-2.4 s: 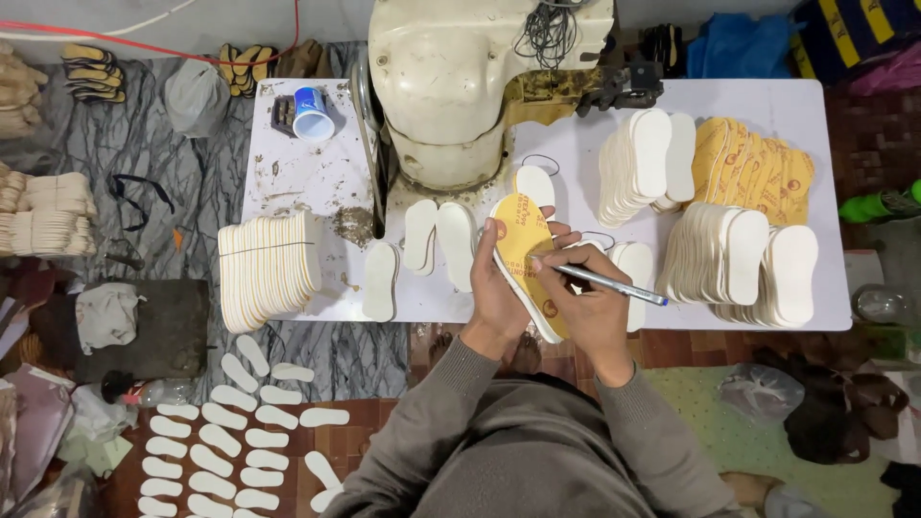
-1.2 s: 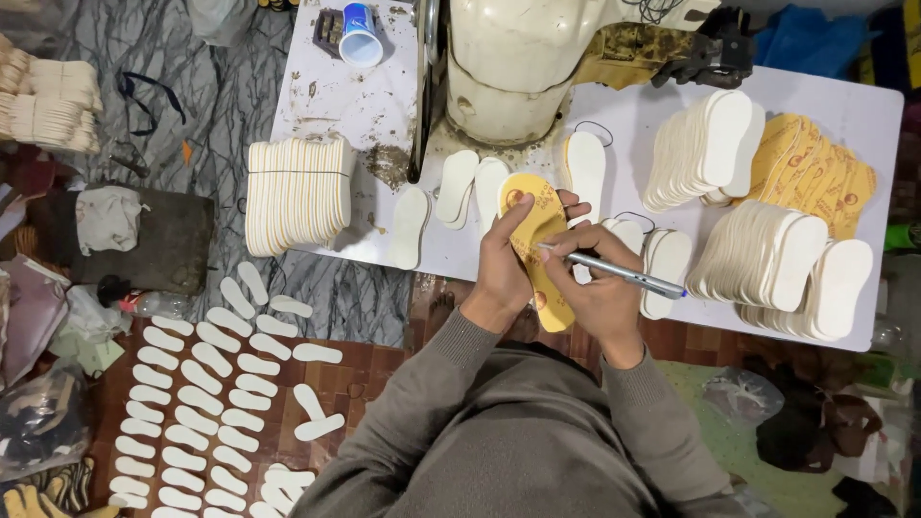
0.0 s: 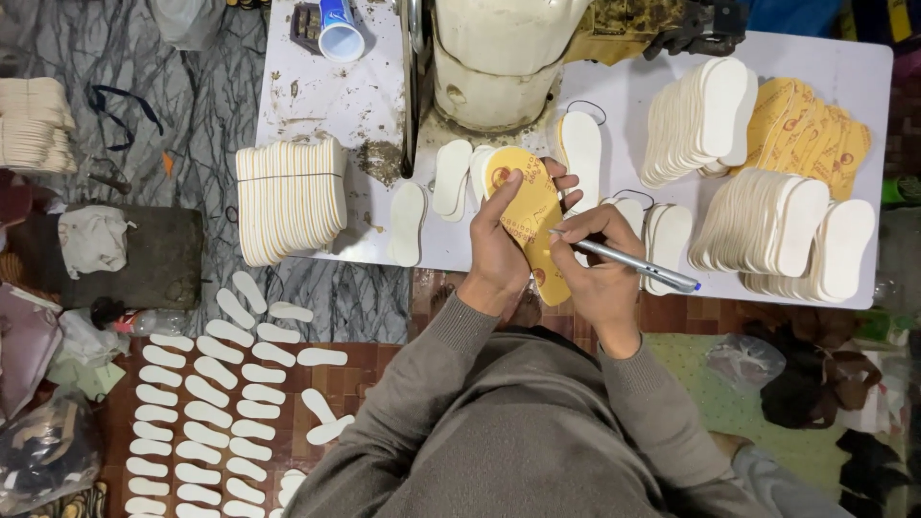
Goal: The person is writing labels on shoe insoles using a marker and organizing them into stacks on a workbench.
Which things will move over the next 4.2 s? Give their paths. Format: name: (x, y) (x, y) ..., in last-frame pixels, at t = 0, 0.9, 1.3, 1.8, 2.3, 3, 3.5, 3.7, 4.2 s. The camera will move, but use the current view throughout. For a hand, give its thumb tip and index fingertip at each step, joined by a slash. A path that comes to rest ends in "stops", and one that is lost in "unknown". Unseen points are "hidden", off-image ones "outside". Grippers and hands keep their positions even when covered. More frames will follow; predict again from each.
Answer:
silver marker pen with blue end: (633, 262) (625, 290) (616, 238) (613, 178) (654, 252) (655, 233) (654, 260) (664, 251) (679, 242)
pair of white insoles with yellow backs: (530, 224) (584, 242) (545, 222) stops
pair of white insoles with yellow backs: (580, 158) (580, 158) (580, 158) (595, 148) (585, 196) (578, 241) (570, 240) (568, 240) (578, 238)
left hand: (518, 173)/(549, 164) (576, 191)/(606, 188) (539, 202)/(549, 201) (544, 197)/(542, 193) (524, 169)/(535, 155) (540, 184)/(598, 172) (530, 183)/(596, 171) (530, 182)/(597, 170) (539, 180)/(607, 167)
right hand: (555, 225)/(570, 238) (579, 277)/(601, 265) (611, 219)/(619, 217) (597, 172)/(609, 162) (629, 228)/(627, 232) (585, 229)/(603, 224) (573, 245)/(593, 251) (582, 236)/(603, 242) (593, 223)/(613, 232)

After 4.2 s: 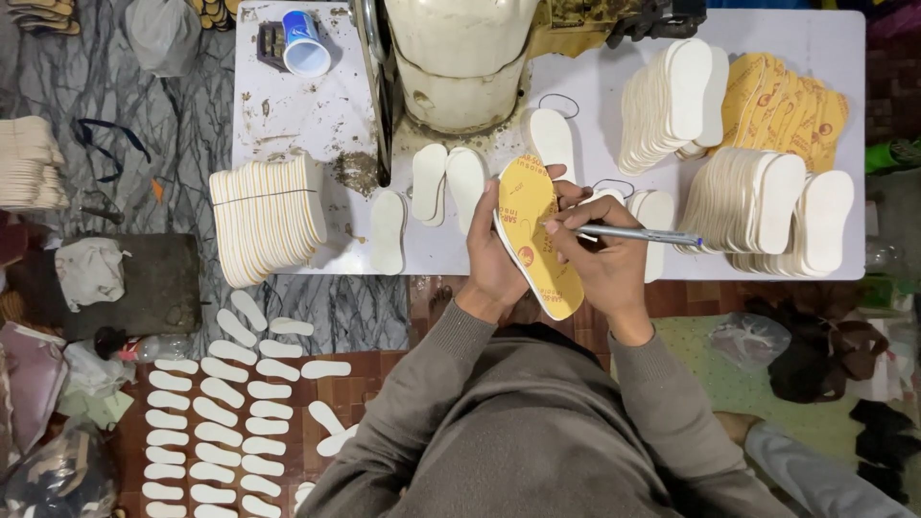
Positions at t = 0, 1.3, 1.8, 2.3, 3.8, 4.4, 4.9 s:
silver marker pen with blue end: (636, 233) (629, 247) (626, 240) (534, 263) (445, 279) (396, 258) (554, 173)
pair of white insoles with yellow backs: (537, 237) (528, 239) (511, 248) (467, 250) (409, 244) (364, 223) (376, 222)
small stack of white insoles: (387, 232) (387, 232) (387, 232) (387, 232) (355, 213) (336, 216) (331, 223)
left hand: (493, 183)/(560, 164) (525, 198)/(535, 176) (460, 194)/(504, 181) (409, 211)/(455, 200) (366, 238)/(340, 216) (353, 240)/(329, 223) (409, 246)/(404, 226)
right hand: (551, 221)/(571, 229) (555, 225)/(572, 232) (570, 225)/(556, 229) (497, 247)/(506, 241) (428, 283)/(425, 270) (386, 252)/(381, 245) (531, 177)/(545, 161)

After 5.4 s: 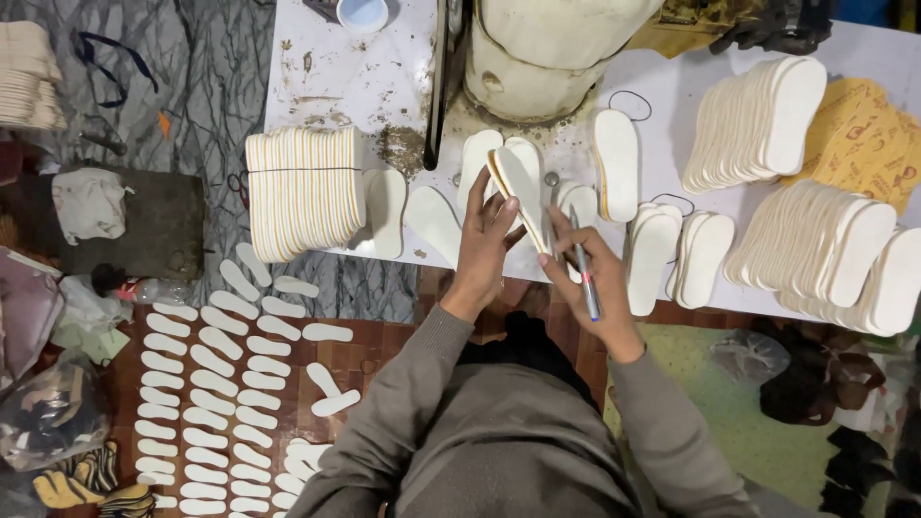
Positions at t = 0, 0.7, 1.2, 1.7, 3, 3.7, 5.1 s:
silver marker pen with blue end: (583, 266) (606, 265) (598, 259) (622, 259) (598, 301) (611, 282) (548, 210)
pair of white insoles with yellow backs: (520, 199) (515, 252) (522, 264) (523, 259) (518, 256) (516, 271) (439, 242)
left hand: (512, 199)/(489, 169) (466, 208)/(524, 190) (482, 215)/(543, 200) (477, 205)/(546, 189) (508, 225)/(536, 208) (495, 224)/(527, 210) (426, 250)/(436, 241)
right hand: (535, 252)/(555, 250) (620, 233)/(540, 243) (517, 259)/(535, 257) (542, 251)/(561, 258) (527, 277)/(539, 290) (537, 270)/(552, 272) (537, 191)/(539, 183)

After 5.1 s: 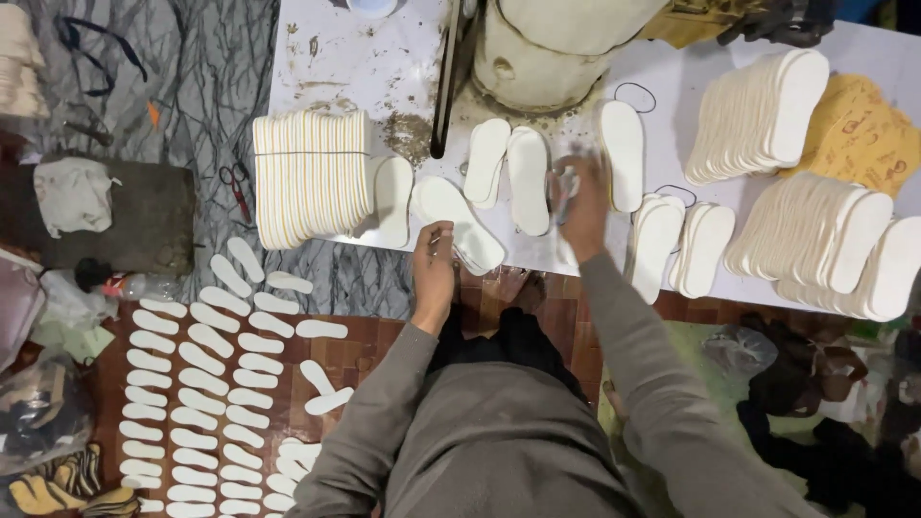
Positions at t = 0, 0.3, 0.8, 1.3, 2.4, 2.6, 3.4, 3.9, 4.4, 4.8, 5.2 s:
silver marker pen with blue end: (566, 194) (625, 183) (603, 246) (596, 277) (604, 290) (599, 297) (629, 279) (633, 291) (625, 306) (639, 289) (672, 279)
pair of white insoles with yellow backs: (620, 154) (624, 145) (548, 175) (522, 240) (520, 261) (517, 259) (532, 257) (540, 260) (536, 254) (541, 256) (555, 259)
left hand: (445, 232)/(453, 224) (486, 226)/(494, 224) (535, 187)/(509, 157) (473, 185)/(516, 167) (481, 191)/(550, 186) (477, 191)/(546, 187) (486, 190)/(562, 182) (550, 199)/(549, 183) (538, 195)/(542, 177) (545, 196)/(548, 187) (555, 199)/(560, 188)
right hand: (555, 175)/(557, 167) (613, 180)/(623, 167) (562, 227)/(574, 214) (556, 256)/(565, 247) (529, 268)/(543, 275) (519, 277)/(537, 282) (547, 262)/(566, 269) (556, 262)/(575, 270) (548, 270)/(564, 284) (559, 259)/(579, 267) (589, 269)/(604, 267)

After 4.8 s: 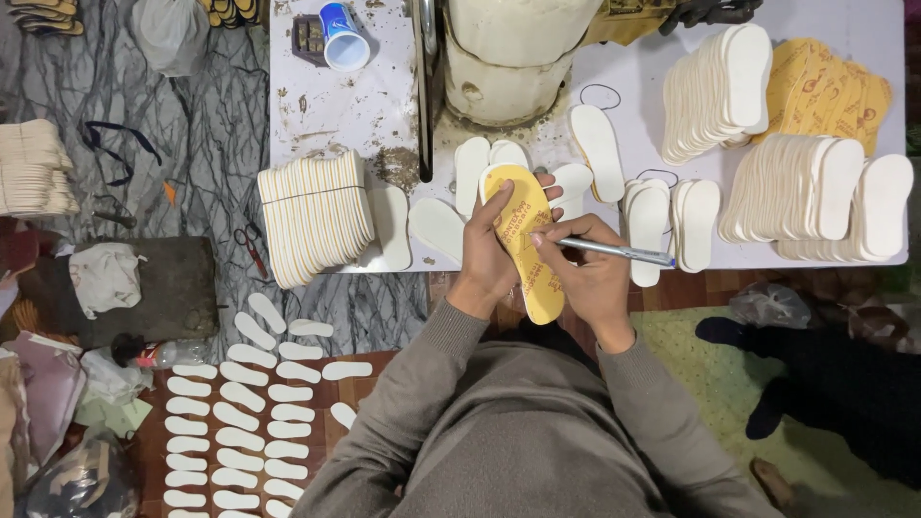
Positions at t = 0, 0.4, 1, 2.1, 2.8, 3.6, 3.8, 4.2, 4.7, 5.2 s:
silver marker pen with blue end: (610, 250) (642, 237) (713, 238) (646, 135) (696, 168) (807, 196) (829, 214) (864, 208) (918, 207) (863, 246)
pair of white insoles with yellow backs: (522, 242) (538, 244) (664, 206) (629, 103) (631, 126) stops
pair of white insoles with yellow backs: (596, 152) (596, 152) (619, 135) (586, 159) (609, 186) (685, 228) (695, 223) (716, 228) (723, 222) (722, 238)
left hand: (512, 184)/(515, 177) (524, 187)/(529, 178) (645, 117)/(595, 129) (603, 122)/(574, 115) (570, 119)/(607, 128) (670, 151)/(707, 134) (681, 153)/(722, 131) (701, 166)/(747, 138) (714, 167)/(705, 155) (732, 186)/(715, 182)
right hand: (534, 237)/(553, 241) (565, 243)/(578, 239) (678, 224)/(685, 218) (638, 137)/(636, 113) (645, 171)/(657, 160) (711, 201)/(726, 200) (731, 221)/(745, 222) (754, 210)/(772, 212) (806, 204)/(822, 206) (745, 243)/(766, 246)

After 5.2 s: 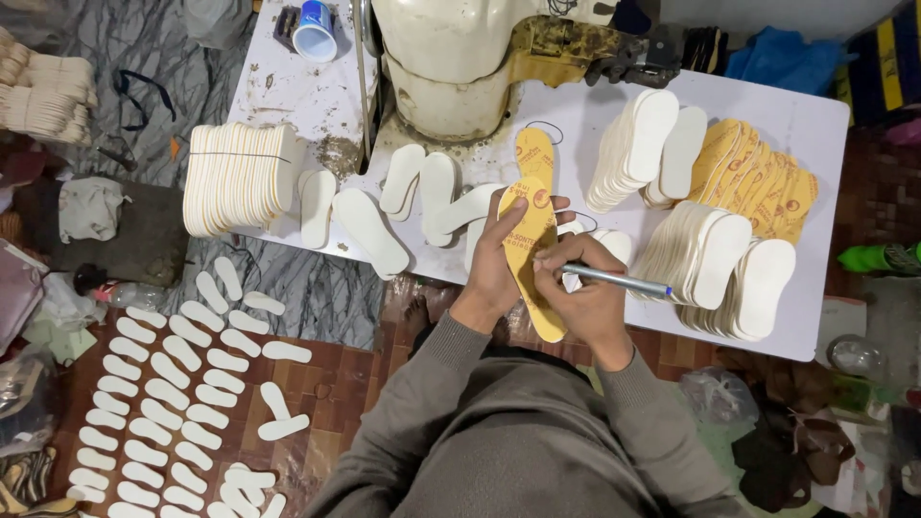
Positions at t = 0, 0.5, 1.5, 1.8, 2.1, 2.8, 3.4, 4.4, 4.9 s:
silver marker pen with blue end: (613, 279) (616, 258) (542, 270) (524, 260) (544, 190) (588, 157) stops
pair of white insoles with yellow backs: hidden hidden hidden hidden hidden hidden hidden (328, 228) (252, 237)
pair of white insoles with yellow backs: (370, 232) (370, 232) (370, 232) (370, 232) (370, 232) (370, 232) (370, 232) (365, 229) (315, 239)
pair of white insoles with yellow backs: (534, 157) (534, 157) (534, 157) (534, 157) (526, 159) (531, 162) (465, 169) (280, 281) (273, 250)
pair of white insoles with yellow backs: (531, 258) (532, 251) (496, 234) (486, 232) (448, 231) (422, 218) (406, 183) (265, 295) (246, 254)
left hand: (522, 202)/(521, 200) (522, 196)/(522, 191) (452, 195)/(483, 188) (434, 180)/(481, 182) (439, 194)/(447, 197) (412, 177)/(433, 186) (358, 141)/(416, 140) (247, 257)/(262, 262) (190, 192)/(239, 205)
right hand: (532, 261)/(548, 267) (546, 240)/(558, 245) (498, 257)/(511, 246) (477, 246)/(491, 222) (537, 184)/(527, 159) (517, 168)/(535, 138) (473, 170)/(465, 142) (320, 252)/(335, 212) (265, 270)/(270, 215)

